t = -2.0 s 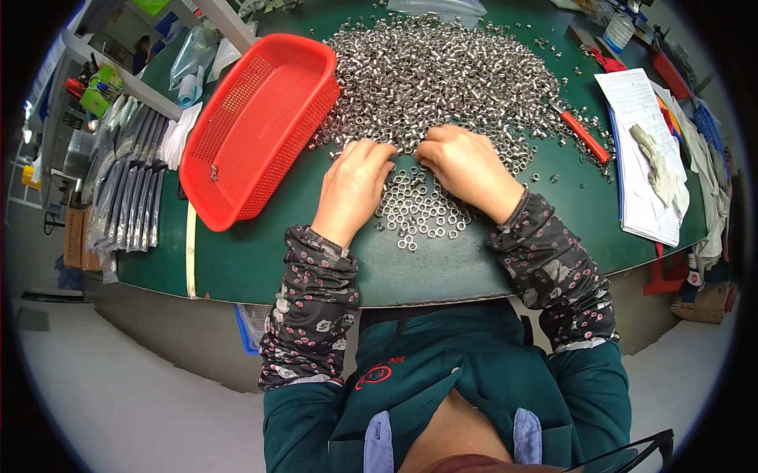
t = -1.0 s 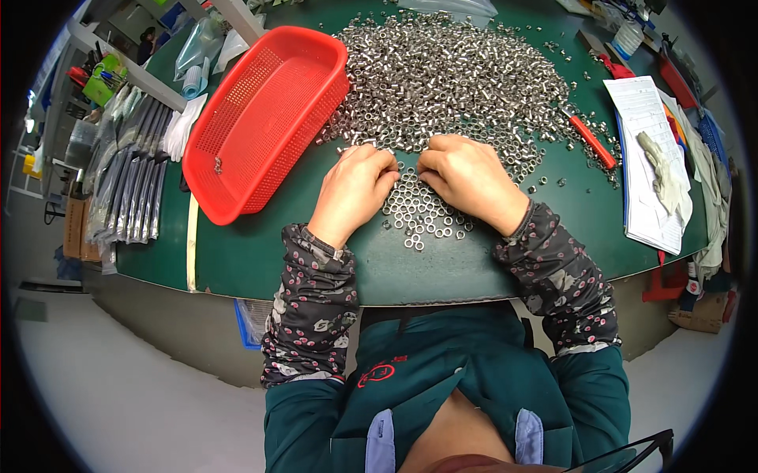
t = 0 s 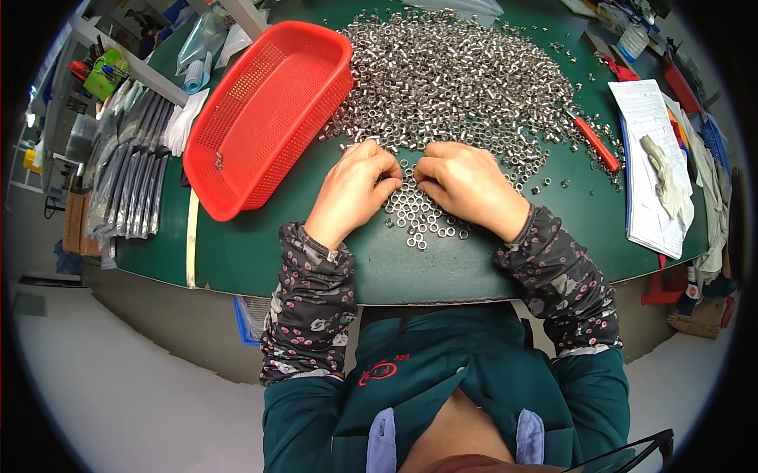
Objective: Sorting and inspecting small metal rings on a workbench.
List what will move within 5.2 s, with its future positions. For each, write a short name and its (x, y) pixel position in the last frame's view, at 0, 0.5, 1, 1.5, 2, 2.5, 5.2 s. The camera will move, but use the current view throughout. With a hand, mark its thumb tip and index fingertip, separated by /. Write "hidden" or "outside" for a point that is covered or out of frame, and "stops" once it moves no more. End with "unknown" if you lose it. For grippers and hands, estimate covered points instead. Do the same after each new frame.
left hand: (395, 182)/(390, 176) (387, 163)/(383, 157) (368, 196)/(365, 187) (361, 190)/(362, 182) (388, 230)/(388, 218) (395, 234)/(398, 222) (416, 202)/(413, 196)
right hand: (424, 185)/(428, 181) (433, 171)/(435, 162) (517, 150)/(517, 148) (508, 148)/(510, 146) (506, 146)/(507, 143) (502, 150)/(503, 147) (499, 156)/(501, 154)

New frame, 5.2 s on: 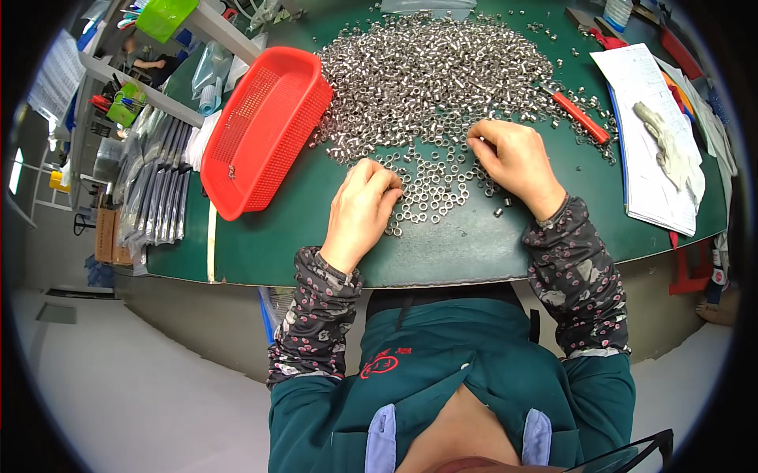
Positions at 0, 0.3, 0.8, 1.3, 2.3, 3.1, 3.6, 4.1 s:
red utility knife: (577, 116) (577, 116) (571, 113) (567, 110) (432, 160) (432, 167) (431, 165) (429, 161)
left hand: (398, 194)/(394, 188) (418, 196)/(416, 191) (412, 204)/(413, 196) (413, 193)/(408, 184) (370, 142)/(377, 134) (376, 149)/(384, 144) (376, 151)/(385, 147) unknown
right hand: (473, 141)/(476, 139) (476, 135)/(477, 132) (546, 88)/(545, 88) (563, 114)/(567, 107) (433, 170)/(437, 156) (429, 176)/(431, 164) (432, 176)/(433, 159) (434, 172)/(436, 158)

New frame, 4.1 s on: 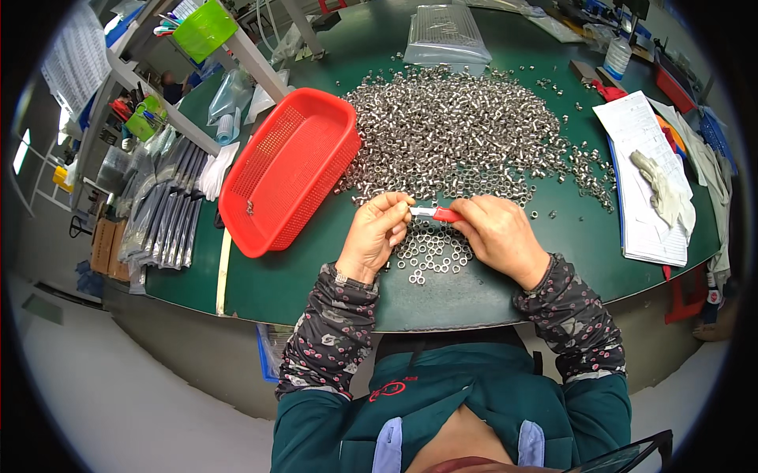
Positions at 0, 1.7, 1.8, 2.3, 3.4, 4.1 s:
right hand: (454, 227)/(458, 214) (456, 230)/(460, 216) (456, 229)/(460, 216) (459, 230)/(459, 214) (470, 224)/(467, 213) (457, 227)/(459, 216)

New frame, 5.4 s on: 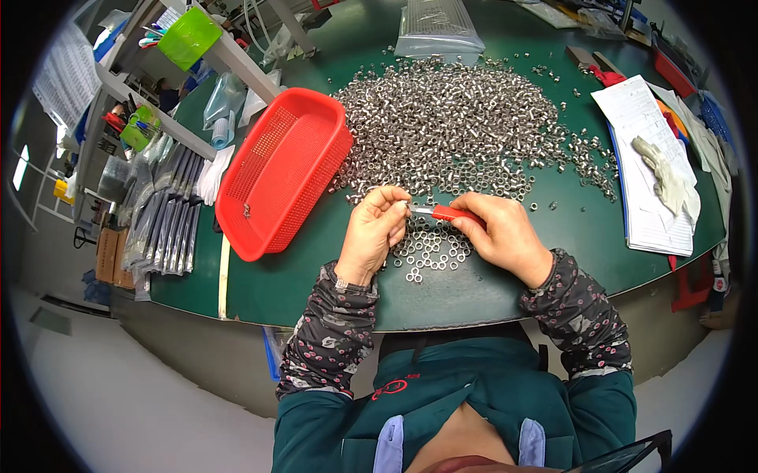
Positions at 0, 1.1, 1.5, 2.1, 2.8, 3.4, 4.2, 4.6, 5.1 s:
red utility knife: (454, 214) (455, 205) (450, 212) (471, 199) (439, 196) (448, 205) (451, 195) (457, 190) (456, 196)
small metal ring: (409, 205) (408, 201) (408, 199) (394, 199) (393, 195) (392, 191) (393, 194) (394, 186) (391, 197)
left hand: (401, 203)/(405, 196) (398, 202)/(408, 198) (394, 197)/(406, 197) (379, 187)/(397, 204) (407, 204)/(420, 226) (379, 189)/(388, 184) (376, 189)/(392, 193) (378, 186)/(389, 179) (379, 192)/(389, 190)
right hand: (454, 222)/(456, 212) (461, 216)/(459, 201) (452, 222)/(454, 209) (461, 207)/(476, 199) (407, 218)/(434, 207) (443, 214)/(450, 204) (448, 205)/(452, 188) (452, 201)/(456, 181) (455, 205)/(456, 186)

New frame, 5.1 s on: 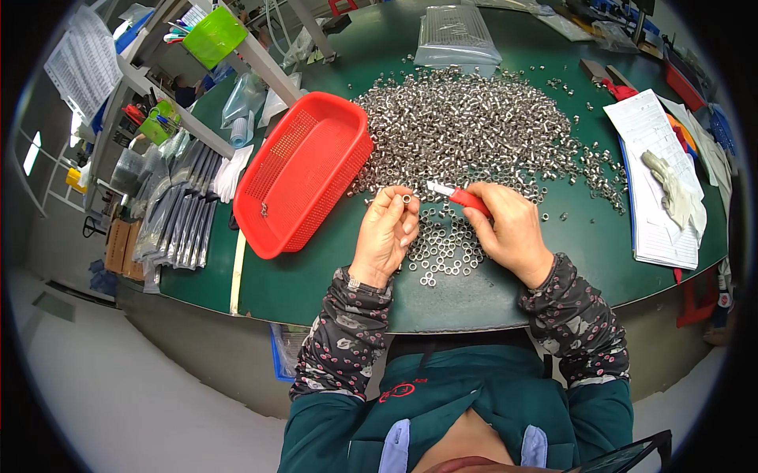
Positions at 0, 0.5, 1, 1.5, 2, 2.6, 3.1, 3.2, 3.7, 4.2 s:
red utility knife: (470, 201) (484, 180) (485, 178) (484, 181) (483, 185) (442, 238) (438, 242) stops
small metal ring: (407, 200) (398, 264) (397, 264) (394, 270) (383, 260) (385, 232) (392, 238) (392, 240) stops
left hand: (395, 195)/(406, 193) (380, 255)/(376, 251) (395, 268)/(390, 262) (391, 280)/(382, 268) (383, 263)/(383, 258) (378, 233)/(383, 225) (385, 239)/(386, 231) stops
right hand: (469, 210)/(471, 191) (481, 190)/(484, 172) (482, 187)/(485, 171) unknown

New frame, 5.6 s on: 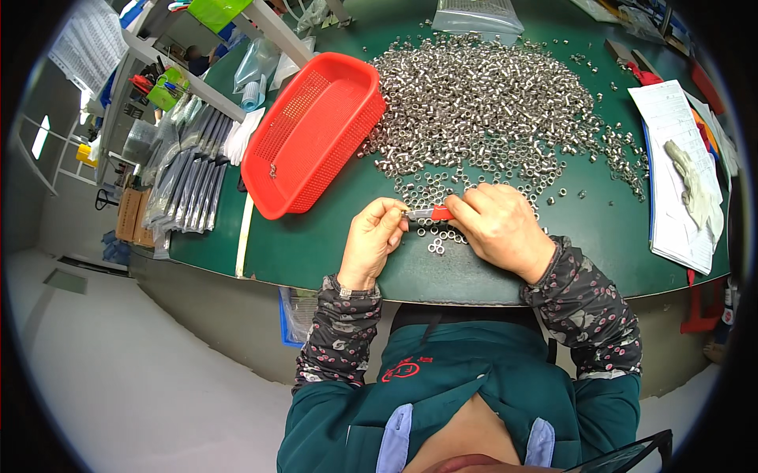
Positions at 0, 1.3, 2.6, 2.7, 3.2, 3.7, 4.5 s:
red utility knife: hidden (445, 216) (447, 213) (447, 212) (457, 202) (449, 210) (449, 214)
left hand: (397, 209)/(405, 209) (390, 201)/(402, 222) (402, 202)/(404, 225) (404, 203)/(403, 227) (409, 208)/(402, 233) (392, 200)/(405, 213) (399, 212)/(399, 203)

